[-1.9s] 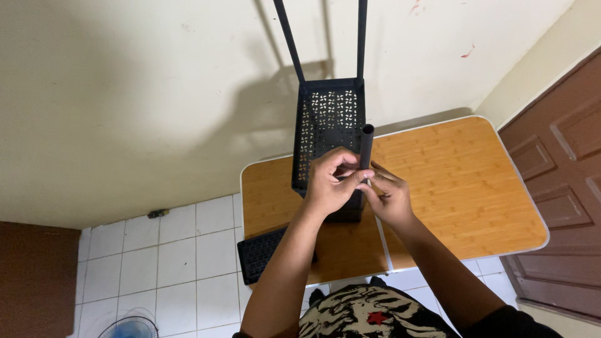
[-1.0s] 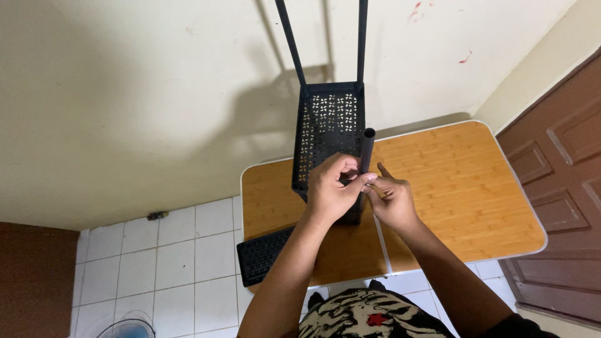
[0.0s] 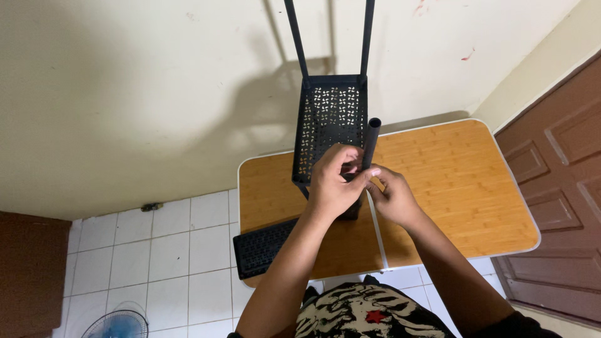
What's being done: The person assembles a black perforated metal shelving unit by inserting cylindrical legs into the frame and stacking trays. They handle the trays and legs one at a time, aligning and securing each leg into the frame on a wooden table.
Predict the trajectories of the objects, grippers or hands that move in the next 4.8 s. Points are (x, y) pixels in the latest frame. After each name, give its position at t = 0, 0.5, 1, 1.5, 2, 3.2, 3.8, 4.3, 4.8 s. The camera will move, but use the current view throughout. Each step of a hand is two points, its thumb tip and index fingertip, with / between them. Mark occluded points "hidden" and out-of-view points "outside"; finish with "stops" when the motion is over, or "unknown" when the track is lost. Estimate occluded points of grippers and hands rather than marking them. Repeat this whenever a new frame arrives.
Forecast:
black cylindrical leg: (370, 149) (369, 151) (369, 151) (370, 150) (368, 150) (363, 141) stops
left hand: (378, 168)/(361, 157) (377, 167)/(361, 163) (374, 168)/(364, 162) (378, 166)/(362, 158) (373, 167)/(362, 161) (370, 156)/(356, 153) (368, 156)/(360, 150) (370, 159)/(354, 136) (370, 155)/(359, 146)
right hand: (365, 183)/(361, 173) (365, 180)/(360, 172) (364, 183)/(363, 174) (367, 182)/(360, 174) (365, 178)/(364, 173) (365, 172)/(360, 167) (363, 171)/(362, 162) (366, 171)/(364, 152) (365, 172)/(361, 163)

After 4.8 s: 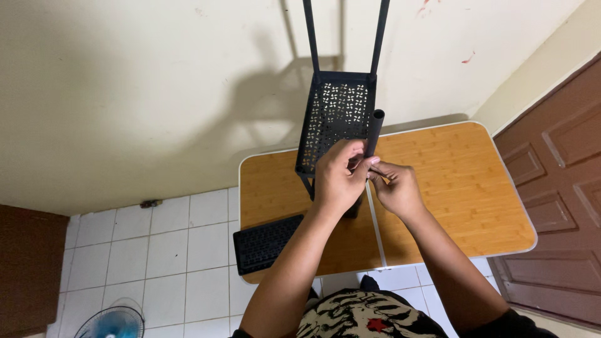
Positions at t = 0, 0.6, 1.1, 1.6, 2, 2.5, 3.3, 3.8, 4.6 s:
left hand: (377, 156)/(366, 147) (376, 161)/(371, 148) (381, 159)/(370, 139) (380, 157)/(370, 148) (378, 158)/(376, 145) (385, 158)/(371, 145) (377, 154)/(373, 140) (387, 159)/(377, 136) (383, 155)/(378, 140)

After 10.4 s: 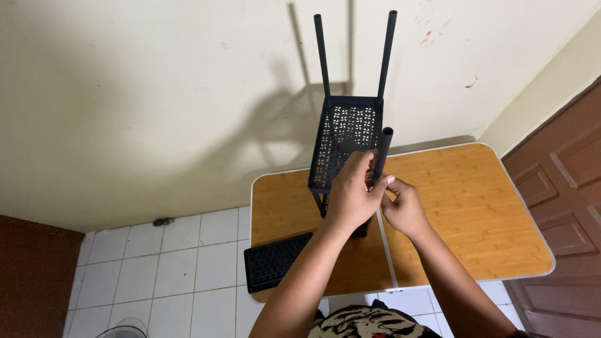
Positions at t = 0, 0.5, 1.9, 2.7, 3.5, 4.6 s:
left hand: (392, 176)/(378, 154) (383, 176)/(373, 168) (386, 175)/(375, 169) (390, 175)/(371, 160) (381, 173)/(375, 162) (379, 173)/(379, 157)

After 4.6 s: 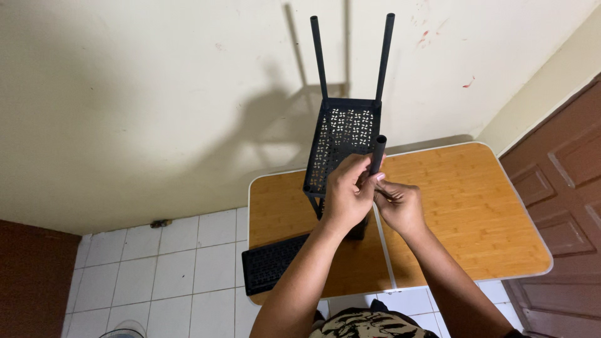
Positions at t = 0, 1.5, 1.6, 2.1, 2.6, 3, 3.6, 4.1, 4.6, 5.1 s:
left hand: (380, 174)/(380, 157) (380, 175)/(376, 159) (381, 178)/(374, 163) (383, 173)/(369, 164) (377, 173)/(370, 159) (380, 176)/(370, 156) (379, 175)/(368, 165) (377, 175)/(372, 160) (383, 174)/(365, 171) (378, 174)/(367, 172)

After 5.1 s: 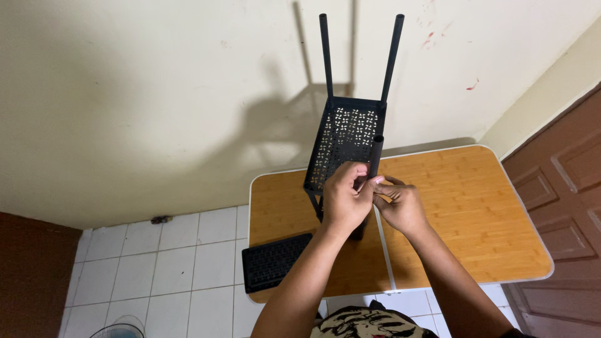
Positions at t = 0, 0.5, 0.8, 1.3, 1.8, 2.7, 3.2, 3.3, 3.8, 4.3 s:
right hand: (373, 195)/(371, 184) (372, 198)/(369, 183) (374, 195)/(370, 187) (373, 190)/(370, 181) (366, 207)/(365, 184) (369, 203)/(365, 189) (370, 202)/(363, 187) (370, 203)/(364, 189) (368, 199)/(364, 188) (366, 198)/(365, 189)

